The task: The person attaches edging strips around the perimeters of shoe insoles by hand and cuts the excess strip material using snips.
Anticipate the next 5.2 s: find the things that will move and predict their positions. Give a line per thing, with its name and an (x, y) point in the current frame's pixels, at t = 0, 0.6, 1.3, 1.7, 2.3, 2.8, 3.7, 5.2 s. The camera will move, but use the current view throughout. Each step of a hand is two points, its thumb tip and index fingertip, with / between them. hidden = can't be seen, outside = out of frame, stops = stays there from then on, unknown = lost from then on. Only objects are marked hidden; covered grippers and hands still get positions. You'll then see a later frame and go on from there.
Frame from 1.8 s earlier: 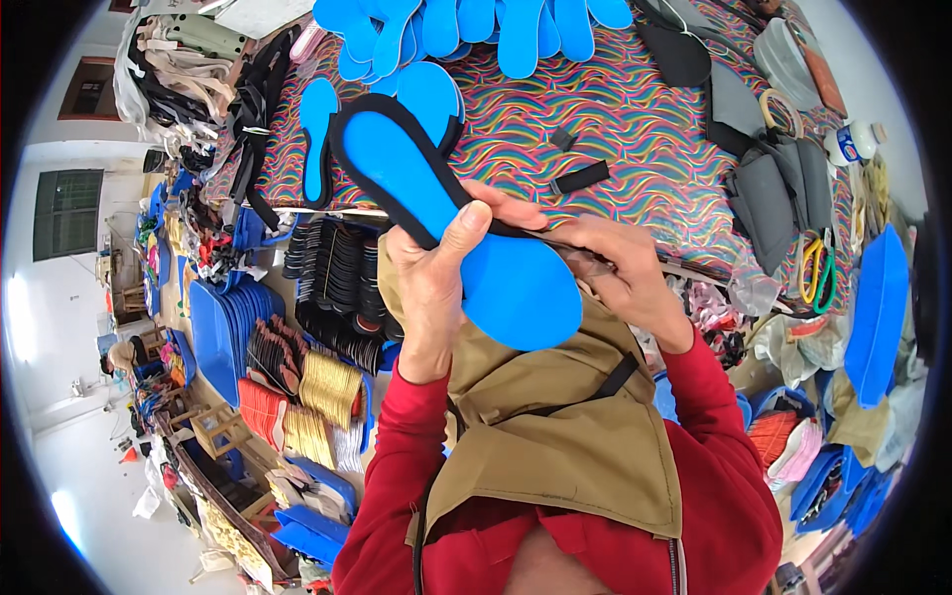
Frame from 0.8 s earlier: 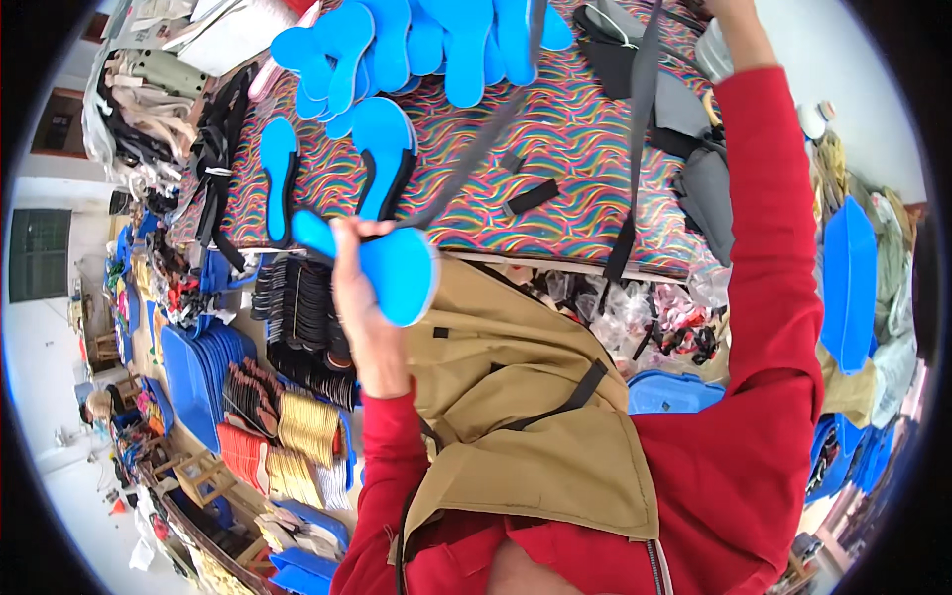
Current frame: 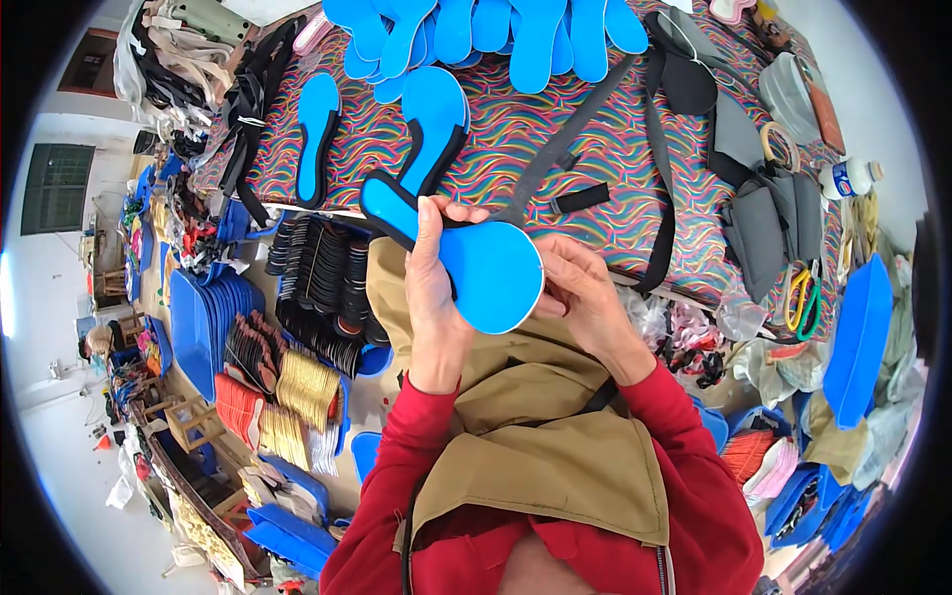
blue insole with brown underside: (458, 253) (465, 271) (473, 269) (478, 266) (520, 279) (530, 291) (511, 285) (433, 123)
metal thread snips: (547, 286) (559, 267) (572, 245) (563, 245) (574, 211) (579, 198) (573, 171) (512, 223)
left hand: (417, 206)/(440, 208) (428, 220)/(452, 221) (488, 227)/(494, 223) (503, 232)/(507, 230) (552, 270)/(544, 257) (555, 294)/(548, 273) (498, 233)/(523, 260) (427, 136)/(415, 109)
right hand: (549, 254)/(528, 258) (547, 257)/(530, 269) (536, 258)/(541, 256) (542, 264)/(555, 271) (538, 227)/(540, 234) (529, 198)/(531, 207) (524, 189)/(531, 205) (523, 221)/(518, 210)

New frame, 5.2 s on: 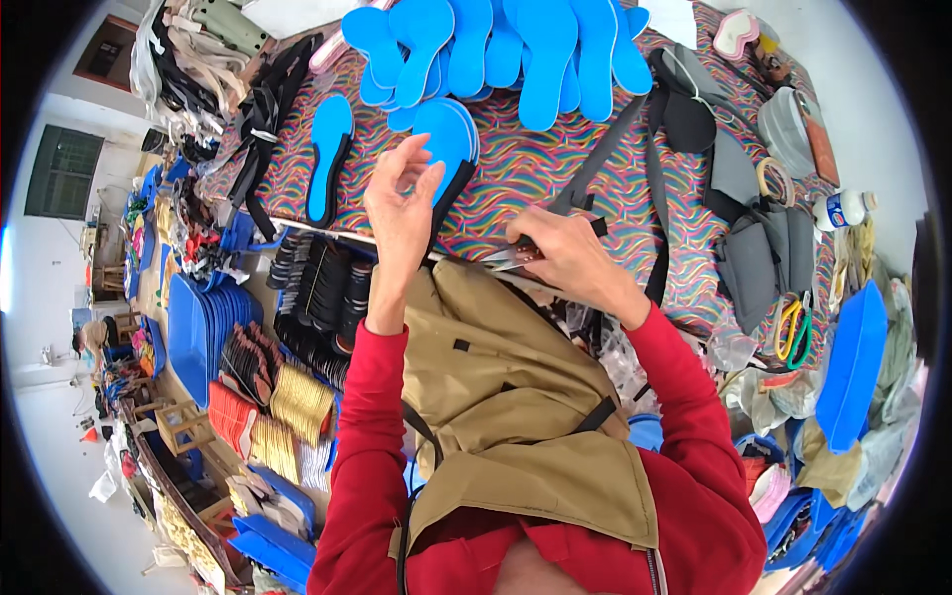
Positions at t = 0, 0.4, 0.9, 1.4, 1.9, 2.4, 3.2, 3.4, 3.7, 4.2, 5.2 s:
blue insole with brown underside: (546, 57) (546, 57) (545, 49) (505, 117) (482, 230) (491, 240) (472, 236) (490, 211) (455, 208) (504, 242) (430, 226)
long black edging strip: (637, 107) (648, 110) (643, 119) (641, 107) (642, 96) (640, 98) (618, 112) (621, 110) (616, 121) (616, 121) (584, 148)
metal thread snips: (513, 256) (622, 182) (584, 102) (650, 145) (598, 219) (610, 211) (581, 256) (574, 266) (582, 253) (596, 228) hidden
left hand: (436, 169)/(426, 142) (568, 172)/(568, 172) (562, 86)/(519, 38) (524, 139)/(508, 105) (487, 219)/(479, 196) (499, 230)/(489, 205) (479, 211)/(474, 198) (499, 214)/(513, 201) (478, 218)/(503, 213) (553, 278)/(557, 260) (487, 230)/(493, 219)
right hand: (523, 254)/(519, 244) (584, 177)/(594, 163) (588, 115)/(593, 113) (603, 148)/(603, 143) (550, 223)/(542, 198) (558, 229)/(550, 231) (531, 290)/(527, 283) (529, 265)/(532, 258) (541, 286)/(542, 277) (547, 236)/(545, 227) (553, 289)/(553, 272)

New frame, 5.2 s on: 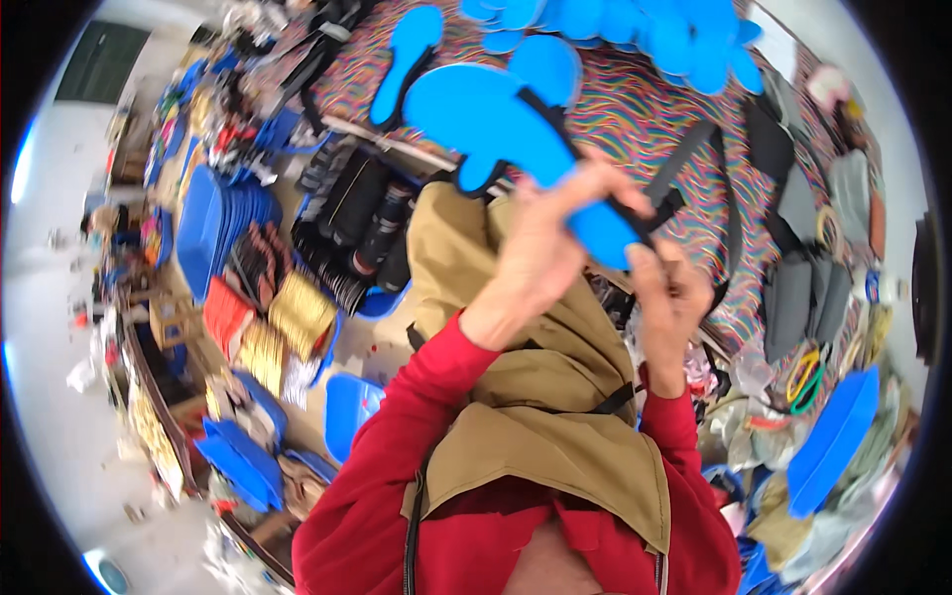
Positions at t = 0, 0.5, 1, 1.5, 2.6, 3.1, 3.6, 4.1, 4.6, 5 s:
blue insole with brown underside: (528, 152) (539, 230) (513, 211) (518, 216) (590, 231) (591, 246) (613, 228) (616, 246) (585, 204) (577, 187)
long black edging strip: (702, 131) (700, 125) (729, 136) (725, 134) (732, 156) (717, 175) (732, 221) (746, 245) (725, 215) (688, 215)
metal thread snips: hidden hidden hidden hidden (627, 261) (652, 268) (685, 247) (692, 197) (674, 243) hidden
left hand: (596, 173)/(600, 165) (592, 235)/(603, 179) (536, 239)/(541, 214) (545, 242)/(545, 216) (591, 155)/(612, 163) (595, 128)/(611, 145) (610, 173)/(637, 186) (648, 243)/(642, 245) (614, 164)/(613, 165) (594, 137)/(598, 140)
right hand: (630, 255)/(633, 239) (636, 251)/(632, 231) (625, 264)/(619, 262) (629, 258)/(619, 243) (622, 237)/(625, 210) (619, 268)/(608, 250) (637, 248)/(627, 233) (643, 195)/(635, 188) (645, 256)/(632, 217) (696, 220)/(698, 210)

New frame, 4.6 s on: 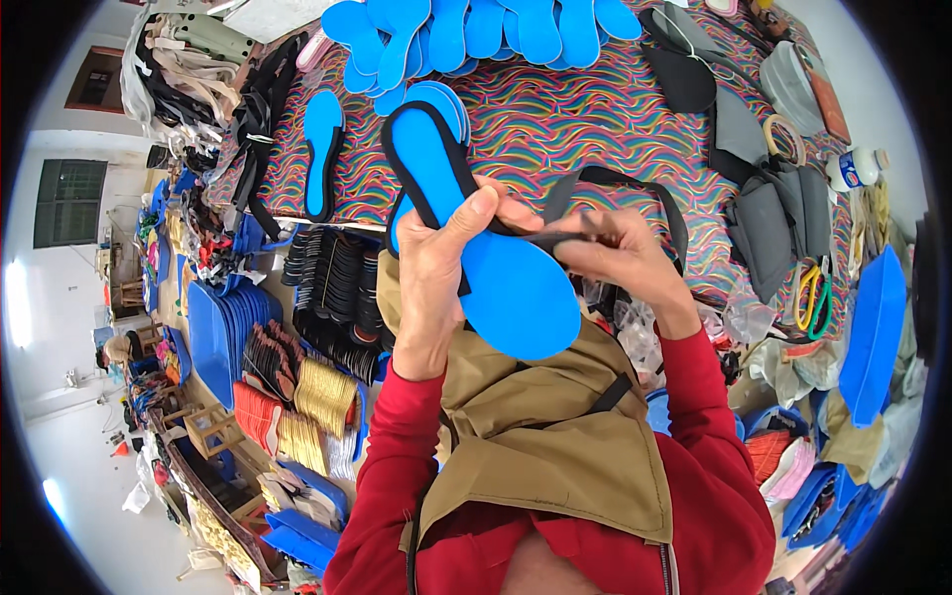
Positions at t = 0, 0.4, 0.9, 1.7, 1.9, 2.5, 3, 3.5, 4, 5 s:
blue insole with brown underside: (476, 238) (469, 223) (482, 215) (485, 251) (486, 249) (485, 249) (487, 246) (503, 242) (520, 271) (524, 277)
long black edging strip: (632, 183) (597, 198) (645, 29) (614, 122) (614, 122) (617, 128) (623, 135) stops
metal thread snips: (595, 232) hidden hidden (528, 223) (529, 218) (545, 211) (560, 205) (570, 231) (558, 188) (576, 164)
left hand: (485, 191)/(494, 188) (466, 171)/(477, 169) (454, 157)/(466, 157) (466, 192)/(471, 193) (466, 192)/(469, 193) (467, 193)/(468, 190) (480, 201)/(482, 199) (476, 198)/(516, 216) (552, 270)/(544, 263) (498, 224)/(529, 237)
right hand: (569, 256)/(543, 224) (609, 199)/(609, 188) outside (546, 227)/(535, 240) (547, 227)/(535, 239) (549, 229)/(539, 243) (540, 222)/(540, 239) (526, 240)/(549, 248) (526, 194)/(530, 204) (535, 179)/(539, 192)

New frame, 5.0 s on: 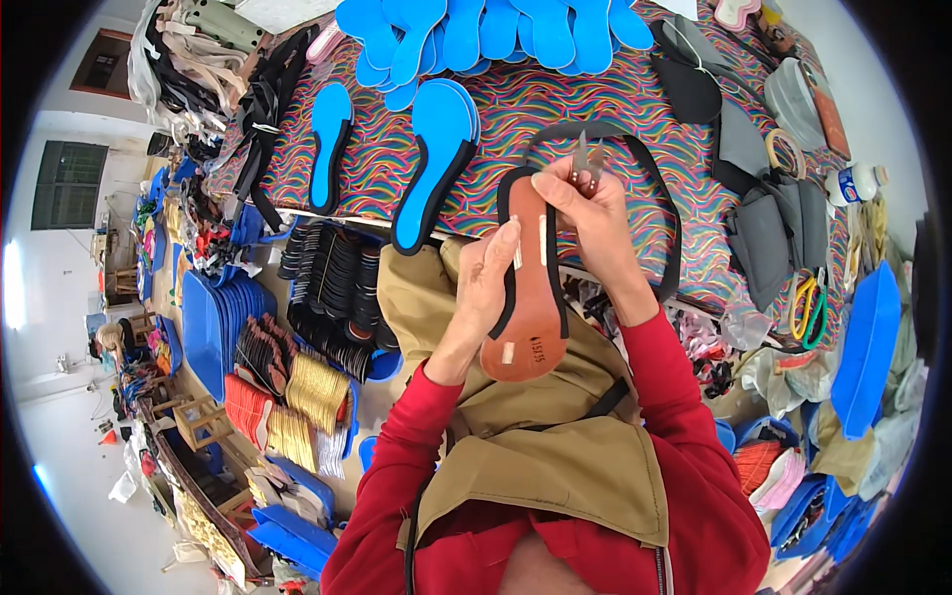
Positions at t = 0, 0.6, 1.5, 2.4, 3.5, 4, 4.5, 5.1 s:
blue insole with brown underside: (528, 277) (527, 277) (430, 158) stops
blue insole with brown underside: (550, 30) (550, 30) (550, 30) (549, 30) (496, 229) (511, 224) (497, 203) (493, 181)
long black edging strip: (635, 143) (635, 143) (557, 135) (606, 147) (652, 214) (666, 245) (645, 244) (658, 260)
metal thread snips: (586, 167) (551, 204) hidden (654, 64) (596, 214) (615, 197) (588, 246) (590, 238)
left hand: (506, 222)/(535, 237) (482, 253)/(501, 223) (563, 147)/(552, 156) (567, 37)/(565, 17) (505, 208)/(512, 204) (529, 202)/(533, 199) (506, 171)/(519, 163) (512, 182)/(538, 178)
right hand: (545, 180)/(548, 193) (543, 209)/(524, 222) (574, 150)/(576, 149) (634, 61)/(626, 63) (549, 214)/(546, 205) (566, 201)/(558, 203) (550, 246)/(541, 238) (555, 230)/(552, 219)

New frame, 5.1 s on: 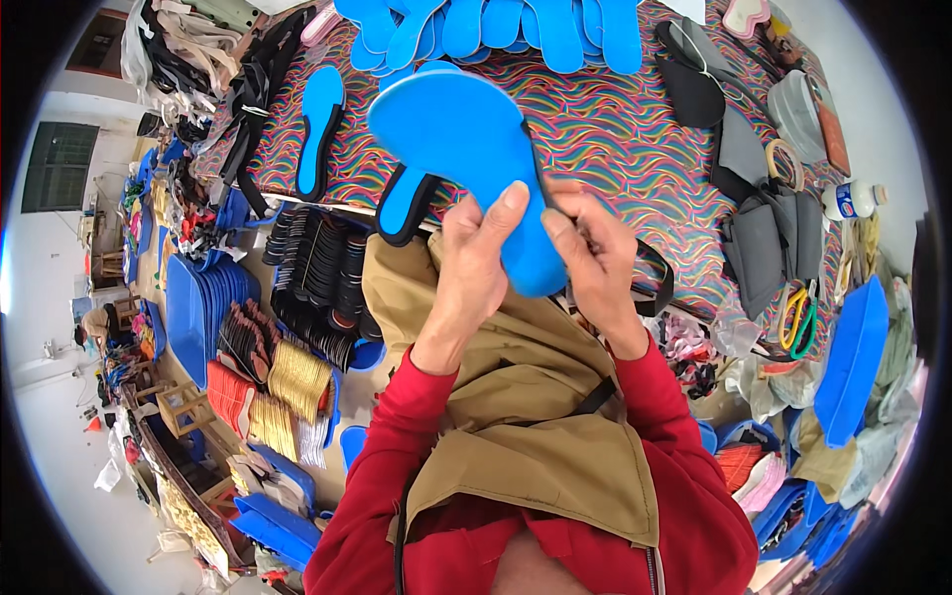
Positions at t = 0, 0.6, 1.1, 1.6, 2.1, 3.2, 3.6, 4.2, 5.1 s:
blue insole with brown underside: (491, 176) (508, 198) (515, 220) (419, 174) (440, 214) (444, 276) (512, 286) (505, 285) (480, 227)
long black edging strip: (654, 265) (566, 304) (563, 299) (529, 253) (562, 236) (563, 256) (547, 262) (521, 280) (536, 240)
metal thread snips: (586, 238) (610, 203) (581, 212) (565, 289) (602, 259) (623, 257) (631, 256) (588, 266) (586, 274)
left hand: (509, 177)/(536, 174) (546, 221)/(553, 220) (557, 254)/(559, 231) (459, 168)/(468, 141) (473, 205)/(482, 196) (484, 287)/(483, 269) (528, 252)/(537, 225) (480, 193)/(507, 187) (497, 197)/(510, 189)
right hand: (550, 229)/(548, 217) (564, 210)/(561, 202) (543, 218)/(543, 202) (556, 283)/(545, 252) (558, 252)/(554, 242) (607, 254)/(623, 245) (563, 267)/(568, 257) (538, 282)/(536, 278) (562, 267)/(551, 241)

